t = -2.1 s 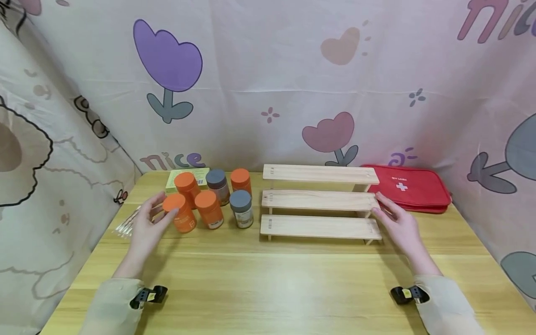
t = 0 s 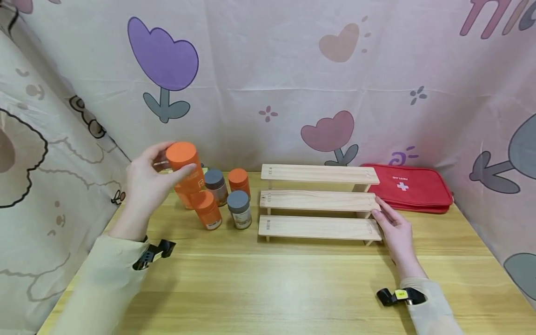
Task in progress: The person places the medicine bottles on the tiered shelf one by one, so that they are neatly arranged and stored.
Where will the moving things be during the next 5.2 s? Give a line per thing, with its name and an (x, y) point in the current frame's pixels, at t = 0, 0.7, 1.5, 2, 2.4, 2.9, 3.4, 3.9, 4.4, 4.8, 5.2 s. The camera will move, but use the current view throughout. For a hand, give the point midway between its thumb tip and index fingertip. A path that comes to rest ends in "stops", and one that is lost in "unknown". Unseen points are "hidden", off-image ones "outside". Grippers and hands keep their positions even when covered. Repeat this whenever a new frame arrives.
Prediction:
orange medicine bottle: (187, 167) (239, 164) (281, 157) (293, 156) stops
orange medicine bottle: (184, 197) (184, 197) (184, 197) (184, 197) (184, 197) (184, 197) (184, 197) (184, 197) (188, 192) (186, 192) (179, 178)
left hand: (177, 153) (232, 148) (275, 141) (286, 140) (278, 146) (223, 175) (173, 173) (176, 173) (180, 177) (178, 177) (169, 159)

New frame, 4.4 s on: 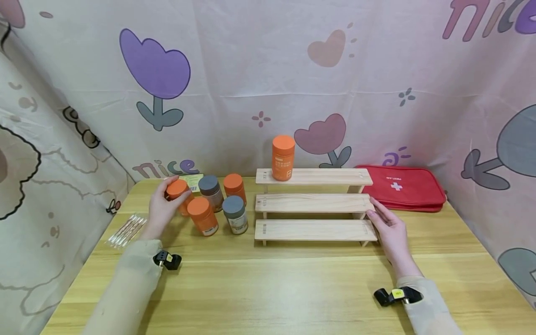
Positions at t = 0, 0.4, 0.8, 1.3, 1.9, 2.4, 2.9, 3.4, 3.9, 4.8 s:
orange medicine bottle: (181, 197) (179, 197) (171, 183) (199, 171) (256, 171) (299, 174) (329, 165) (326, 161) stops
left hand: (175, 183) (173, 183) (163, 165) (194, 152) (259, 154) (306, 159) (337, 148) (332, 144) (334, 141) (217, 199)

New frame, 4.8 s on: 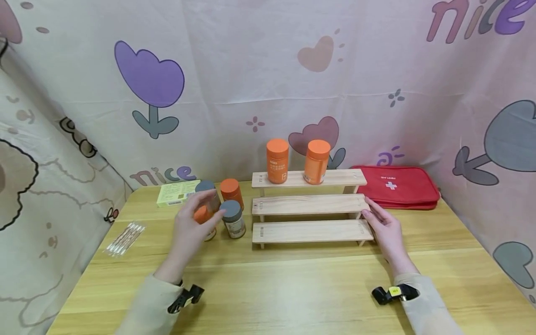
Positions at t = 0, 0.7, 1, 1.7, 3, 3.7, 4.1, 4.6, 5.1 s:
orange medicine bottle: (202, 221) (202, 221) (201, 221) (195, 210) (313, 195) (364, 165) (359, 157) stops
left hand: (213, 202) (192, 209) (195, 212) (188, 199) (318, 184) (372, 154) (363, 145) (359, 145) (358, 182)

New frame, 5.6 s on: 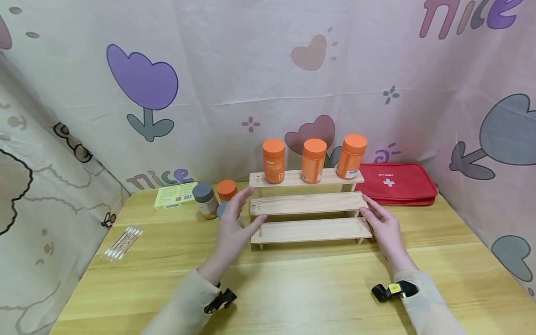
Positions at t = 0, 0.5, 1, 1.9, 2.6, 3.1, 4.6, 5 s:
gray-capped medicine bottle: (224, 211) (224, 211) (231, 219) (241, 202) (269, 191) stops
left hand: (254, 202) (218, 208) (224, 212) (235, 191) (265, 178) (268, 177) (194, 191) (195, 191)

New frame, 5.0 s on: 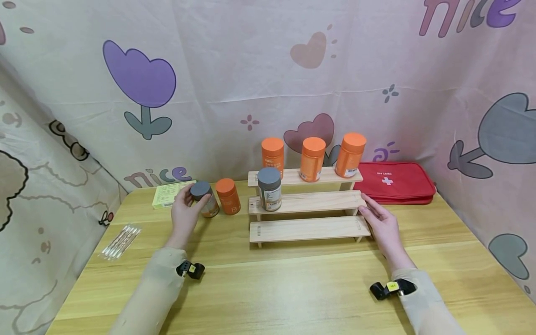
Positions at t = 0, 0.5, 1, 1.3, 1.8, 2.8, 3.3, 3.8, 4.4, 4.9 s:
gray-capped medicine bottle: (205, 199) (205, 200) (203, 200) (223, 203) (277, 207) (317, 191) (313, 187) stops
left hand: (194, 190) (195, 190) (193, 188) (215, 191) (275, 197) (317, 179) (313, 174) (312, 175) (247, 175) (214, 183)

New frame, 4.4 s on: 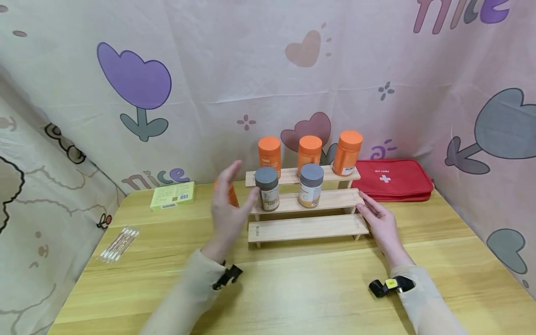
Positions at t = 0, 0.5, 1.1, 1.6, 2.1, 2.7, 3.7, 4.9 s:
orange medicine bottle: (229, 196) (229, 196) (226, 197) (228, 202) (224, 197) (274, 201) (357, 191) (353, 184)
left hand: (243, 176) (211, 184) (219, 187) (221, 190) (217, 183) (274, 189) (356, 183) (348, 199)

